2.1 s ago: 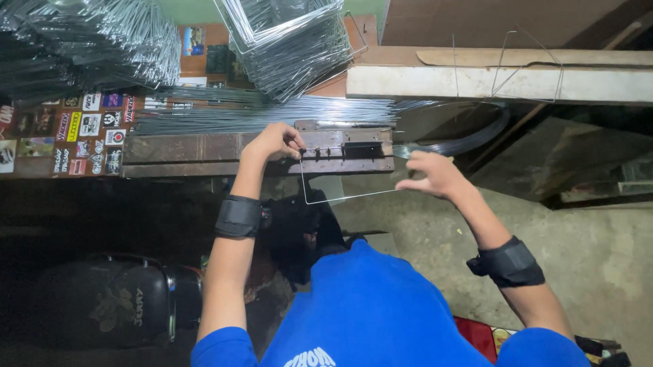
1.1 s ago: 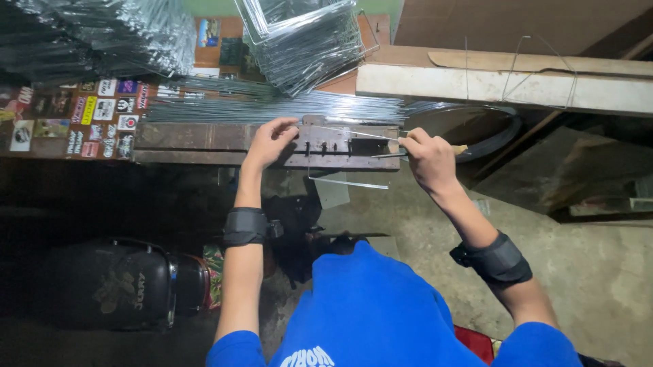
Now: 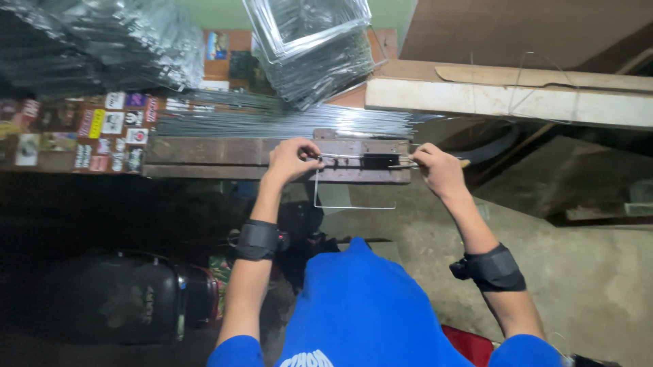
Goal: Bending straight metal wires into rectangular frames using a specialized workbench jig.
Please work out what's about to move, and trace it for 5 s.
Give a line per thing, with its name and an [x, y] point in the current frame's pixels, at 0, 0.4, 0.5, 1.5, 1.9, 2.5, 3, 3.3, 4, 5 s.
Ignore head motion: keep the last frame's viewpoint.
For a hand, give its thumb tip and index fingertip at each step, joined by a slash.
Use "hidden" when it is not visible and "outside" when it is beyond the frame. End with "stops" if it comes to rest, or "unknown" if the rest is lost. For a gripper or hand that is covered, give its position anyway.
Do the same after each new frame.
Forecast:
wooden-handled bending tool: [431, 165] [443, 164] [443, 162] [435, 119] [420, 113] [429, 128] [443, 156] [442, 170] [440, 179] [411, 213]
right hand: [422, 166]/[411, 156] [415, 162]/[420, 142] [418, 161]/[424, 143] [411, 155]/[423, 133] [408, 154]/[407, 126] [411, 160]/[422, 142] [409, 164]/[429, 165] [407, 166]/[434, 180] [409, 172]/[427, 183] [386, 208]/[387, 209]

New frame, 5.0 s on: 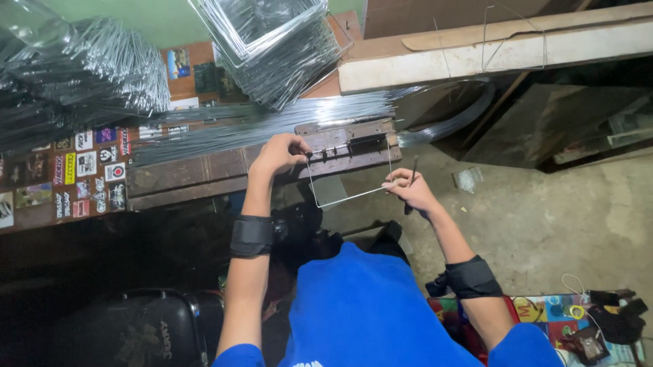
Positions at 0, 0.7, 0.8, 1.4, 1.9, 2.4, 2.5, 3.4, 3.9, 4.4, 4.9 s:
bent metal wire frame: [351, 175] [352, 160] [359, 162] [379, 175] [377, 181] [384, 177] [389, 175] [391, 177] [392, 175] [387, 177] [386, 178]
wooden-handled bending tool: [411, 186] [431, 162] [420, 145] [409, 135] [429, 140] [449, 117] [452, 111] [414, 92] [403, 90] [426, 104] [443, 147]
left hand: [305, 160]/[306, 151] [321, 165]/[322, 139] [326, 161]/[326, 131] [340, 156]/[340, 141] [338, 154]/[343, 145] [347, 157]/[348, 144] [350, 155]/[350, 143] [352, 152]/[352, 139] [353, 150]/[352, 134] [352, 155]/[352, 143] [352, 156]/[351, 144]
right hand: [386, 185]/[387, 186] [400, 160]/[401, 157] [400, 143]/[402, 141] [398, 140]/[389, 128] [413, 137]/[408, 128] [425, 127]/[428, 122] [418, 129]/[431, 121] [408, 120]/[412, 107] [394, 110]/[396, 103] [407, 135]/[417, 115] [407, 140]/[432, 152]

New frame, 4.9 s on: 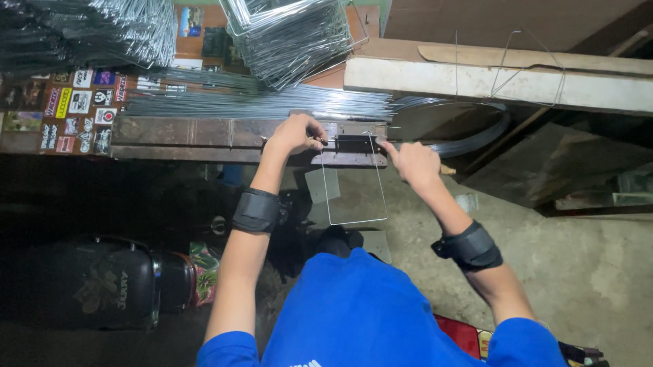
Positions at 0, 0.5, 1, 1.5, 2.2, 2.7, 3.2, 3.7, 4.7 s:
bent metal wire frame: [352, 179] [352, 181] [352, 182] [334, 168] [339, 158] [329, 136] [309, 132] outside outside
wooden-handled bending tool: [416, 160] [414, 163] [417, 160] [381, 194] [376, 150] [369, 118] [356, 125] hidden hidden
left hand: [321, 150]/[323, 138] [321, 151]/[323, 138] [321, 150]/[323, 140] [328, 145]/[327, 137] [319, 104]/[316, 112] [297, 90]/[291, 103] [280, 84]/[285, 90] outside outside
right hand: [381, 146]/[406, 163] [383, 146]/[403, 163] [382, 155]/[398, 154] [359, 190]/[369, 163] [353, 133]/[354, 131] [352, 98]/[349, 96] [336, 103]/[336, 96] [316, 58]/[325, 19] [294, 17]/outside

